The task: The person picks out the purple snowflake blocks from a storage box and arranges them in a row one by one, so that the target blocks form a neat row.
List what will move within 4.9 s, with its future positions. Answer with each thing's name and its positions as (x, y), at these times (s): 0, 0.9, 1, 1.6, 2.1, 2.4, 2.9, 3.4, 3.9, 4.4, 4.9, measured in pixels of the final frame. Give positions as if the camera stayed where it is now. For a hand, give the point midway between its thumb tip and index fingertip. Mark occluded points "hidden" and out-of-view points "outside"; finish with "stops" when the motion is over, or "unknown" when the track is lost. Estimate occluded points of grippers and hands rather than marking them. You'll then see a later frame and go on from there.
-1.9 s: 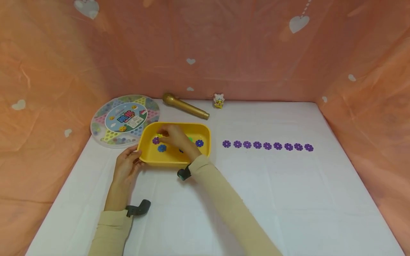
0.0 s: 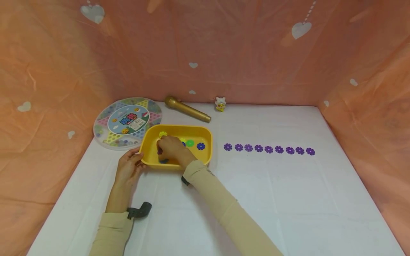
purple snowflake block: (160, 151) (177, 132) (189, 130) (249, 129) (296, 136) (315, 142) (323, 148) stops
right hand: (157, 154) (173, 133) (186, 131) (247, 129) (294, 136) (312, 141) (320, 147) stops

